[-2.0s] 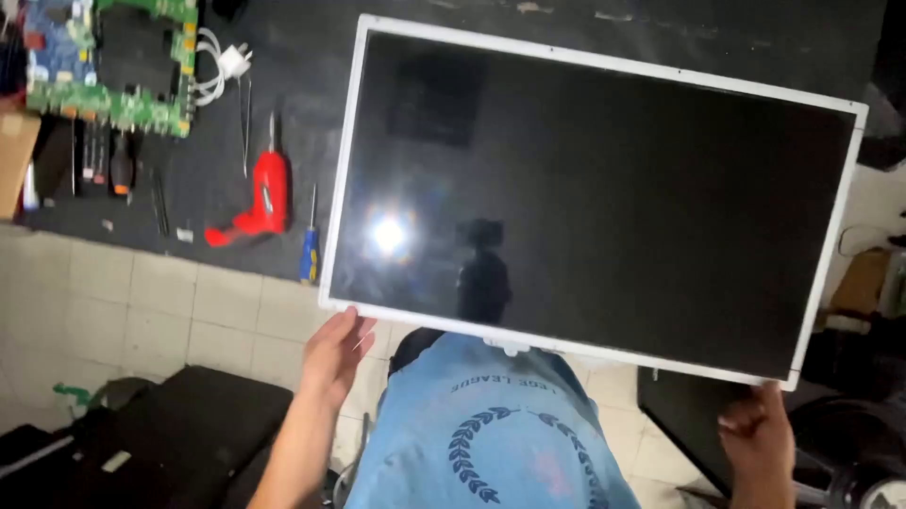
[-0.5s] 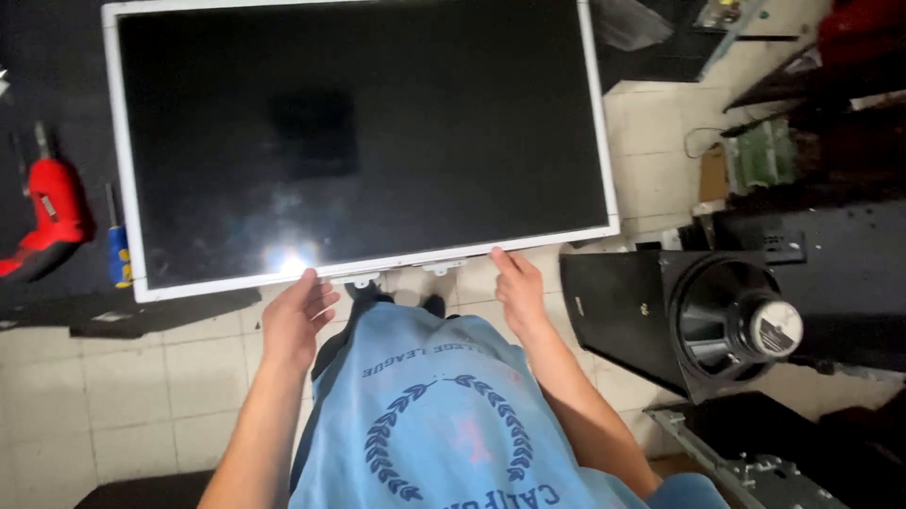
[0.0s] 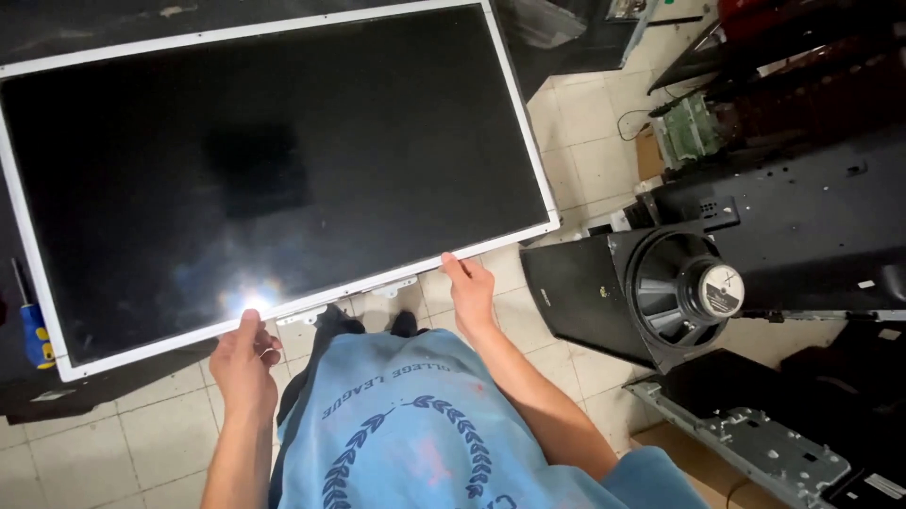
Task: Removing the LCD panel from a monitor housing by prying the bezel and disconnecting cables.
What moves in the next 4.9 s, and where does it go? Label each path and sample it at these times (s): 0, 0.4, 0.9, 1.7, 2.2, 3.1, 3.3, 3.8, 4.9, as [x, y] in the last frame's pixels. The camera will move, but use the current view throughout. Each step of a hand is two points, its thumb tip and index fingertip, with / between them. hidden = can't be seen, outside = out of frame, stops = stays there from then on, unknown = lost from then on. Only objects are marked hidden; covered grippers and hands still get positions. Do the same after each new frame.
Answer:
black LCD panel: [276, 177] [276, 182] [291, 187] [306, 186] [293, 173] [293, 173] [293, 173] [293, 173] [317, 179]
white rectangular bezel frame: [276, 177] [276, 182] [291, 187] [307, 191] [296, 196] [297, 201] [299, 200] [302, 201] [324, 193]
left hand: [251, 311]/[261, 330] [163, 310]/[165, 342] [188, 77]/[163, 61] [259, 36]/[248, 42] [260, 42]/[243, 42] [266, 50]/[247, 50] [264, 51]/[250, 50] [267, 54]/[251, 53] [201, 46]/[191, 44]
right hand: [444, 256]/[442, 271] [462, 257]/[481, 284] [448, 105]/[464, 120] [507, 110]/[525, 123] [415, 73]/[430, 52] [358, 65]/[392, 33] [369, 63]/[394, 36] [423, 40]/[455, 26] [366, 29]/[385, 25]

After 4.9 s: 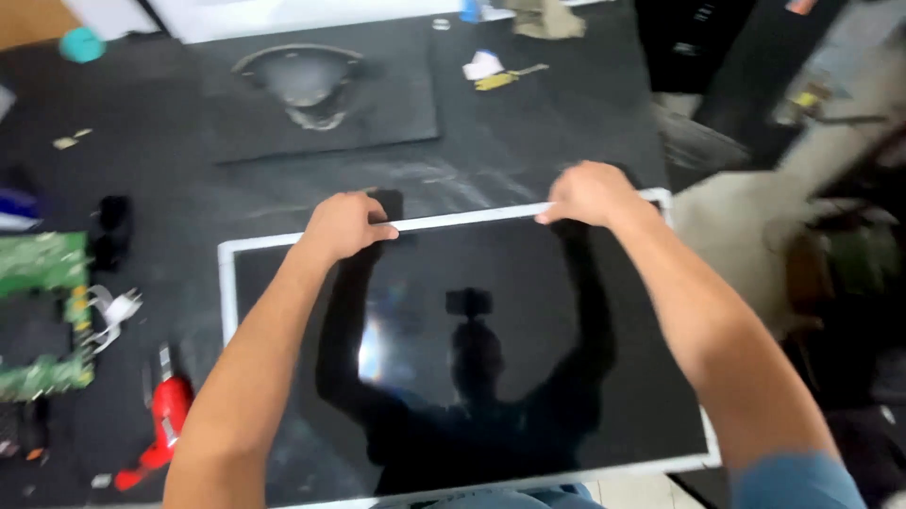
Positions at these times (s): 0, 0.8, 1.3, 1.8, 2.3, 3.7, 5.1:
black LCD panel: [467, 356] [470, 351] [477, 346] [426, 343] [368, 356] [388, 351] [420, 313]
white rectangular bezel frame: [467, 356] [470, 351] [478, 346] [439, 340] [350, 360] [343, 361] [449, 302]
left hand: [392, 231]/[382, 221] [333, 236]/[324, 225] [339, 231]/[329, 226] [236, 204]/[248, 199] [216, 305]/[253, 313] [214, 333]/[180, 345] [5, 462]/[8, 480]
right hand: [538, 216]/[554, 206] [541, 217]/[562, 198] [419, 227]/[428, 202] [348, 232]/[368, 229] [354, 235]/[371, 230] [368, 236]/[385, 228] [412, 214]/[424, 208]

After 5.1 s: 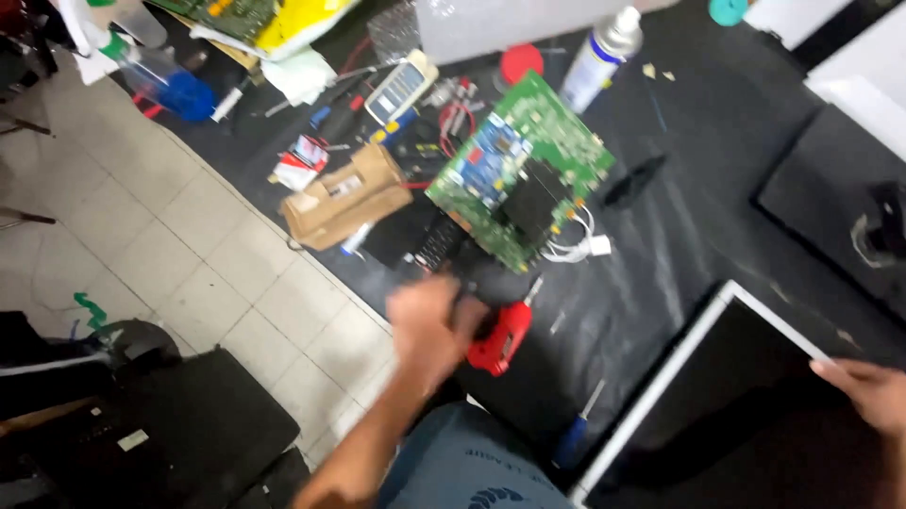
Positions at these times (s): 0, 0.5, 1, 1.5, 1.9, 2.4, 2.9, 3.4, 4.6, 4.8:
black LCD panel: [764, 445] [764, 409] outside outside outside outside stops
white rectangular bezel frame: [764, 445] [757, 402] [809, 508] [797, 508] [803, 505] [807, 508] [799, 497] [796, 496] [809, 508] [809, 508]
metal tweezers: [571, 296] [571, 296] [571, 296] [571, 296] [571, 296] [635, 320] [649, 325] [648, 329] [656, 346] [660, 346]
left hand: [478, 301]/[455, 309] [270, 116]/[277, 105] [387, 128]/[379, 128] [546, 286]/[540, 277] [561, 339]/[552, 313] [629, 342]/[620, 335] [643, 333]/[629, 339] [640, 343]/[631, 350] [650, 346]/[644, 352] [656, 354]/[652, 358]

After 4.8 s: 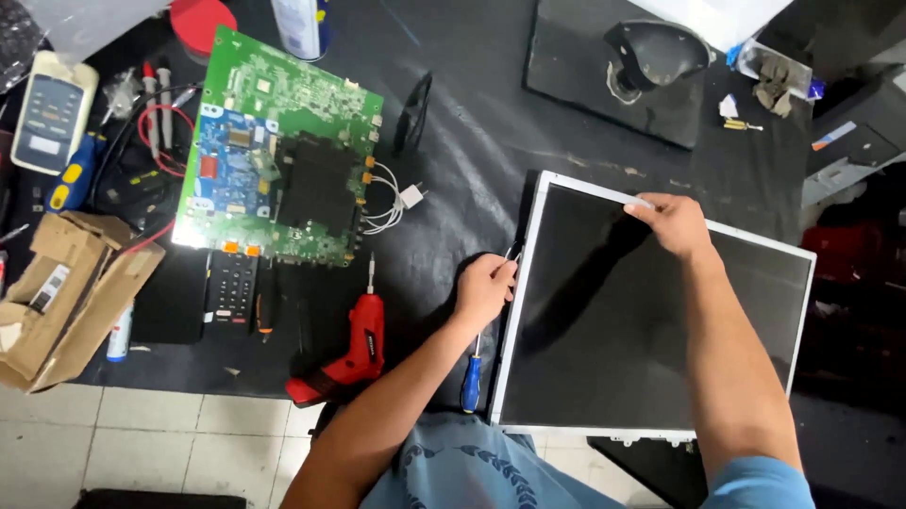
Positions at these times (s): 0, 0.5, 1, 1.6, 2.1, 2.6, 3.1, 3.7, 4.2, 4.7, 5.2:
black LCD panel: [655, 314] [652, 312] [649, 317] [650, 315] [645, 334] [643, 325] stops
white rectangular bezel frame: [655, 314] [653, 312] [653, 316] [657, 314] [663, 334] [665, 327] [670, 330] [666, 328] [668, 328] [674, 327] [682, 320]
metal tweezers: [511, 257] [515, 250] [509, 250] [436, 242] [443, 245] [450, 248] stops
left hand: [512, 265]/[510, 267] [514, 263]/[510, 272] [508, 260]/[505, 265] [503, 214]/[489, 210] [533, 183]/[526, 180] [553, 183]/[541, 174] [579, 197]/[556, 185] [643, 212]/[635, 200] [629, 206]/[630, 203] [632, 217]/[622, 197] [647, 215]/[632, 196]
right hand: [624, 212]/[634, 202] [623, 208]/[633, 199] [553, 188]/[558, 181] [561, 183]/[568, 176] [555, 190]/[568, 176] [548, 225]/[574, 203] [545, 233]/[575, 203] [635, 257]/[661, 234] [628, 257]/[655, 235] stops

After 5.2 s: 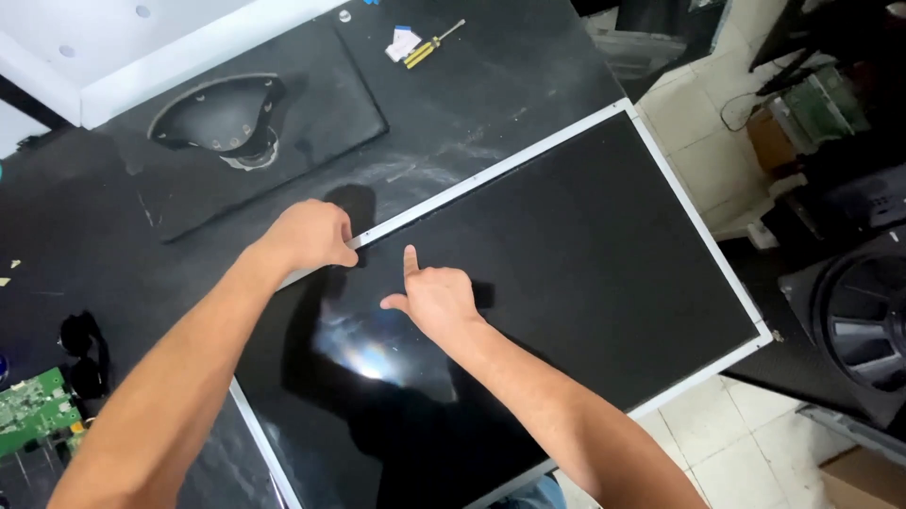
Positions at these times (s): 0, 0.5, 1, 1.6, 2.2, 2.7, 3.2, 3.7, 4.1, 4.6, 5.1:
white rectangular bezel frame: [503, 318] [498, 331] [503, 327] [503, 328] [500, 330] [487, 340] [494, 337] [487, 342] [469, 341] [466, 338] [455, 353]
left hand: [359, 262]/[346, 245] [329, 249]/[309, 214] [275, 289]/[267, 289] [259, 298]/[268, 279] [285, 290]/[281, 289] [284, 288]/[279, 290] [263, 289]/[265, 285] [258, 293]/[255, 288] [213, 340]/[206, 354] [245, 356]/[247, 388] [230, 367]/[240, 389]
right hand: [391, 303]/[415, 253] [389, 301]/[412, 246] [386, 309]/[412, 253] [389, 302]/[412, 252] [282, 386]/[299, 307] [278, 389]/[297, 307] [285, 381]/[303, 307] [285, 382]/[300, 308] [250, 359]/[300, 332] [252, 357]/[296, 345] [265, 360]/[305, 356]

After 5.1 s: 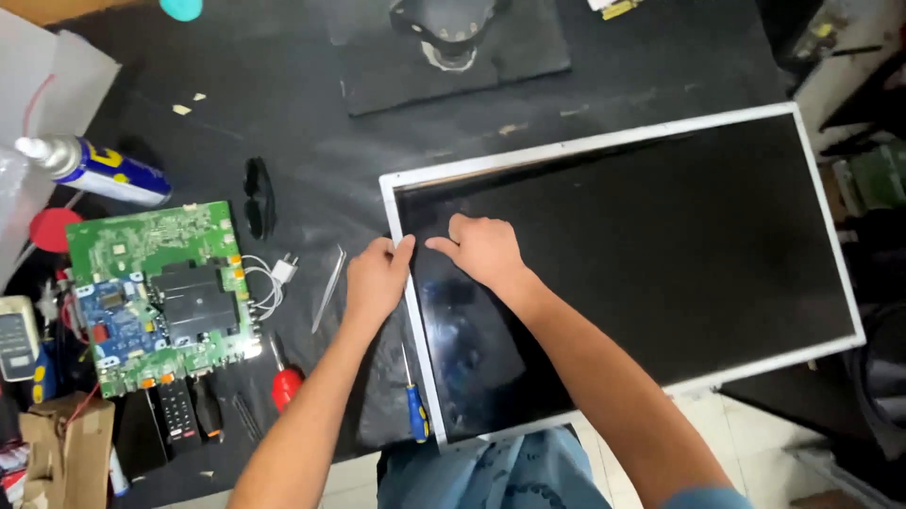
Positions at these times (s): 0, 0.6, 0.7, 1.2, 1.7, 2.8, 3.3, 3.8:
white rectangular bezel frame: [620, 271] [617, 281] [617, 286] [618, 287] [591, 288] [713, 207] outside outside
left hand: [407, 237]/[398, 264] [387, 219]/[412, 257] [386, 218]/[413, 257] [384, 208]/[415, 249] [387, 193]/[419, 239] [500, 105]/[489, 129] outside outside
right hand: [431, 242]/[465, 248] [437, 311]/[463, 303] [437, 310]/[462, 304] [437, 306]/[465, 302] [487, 300]/[511, 299] outside outside outside

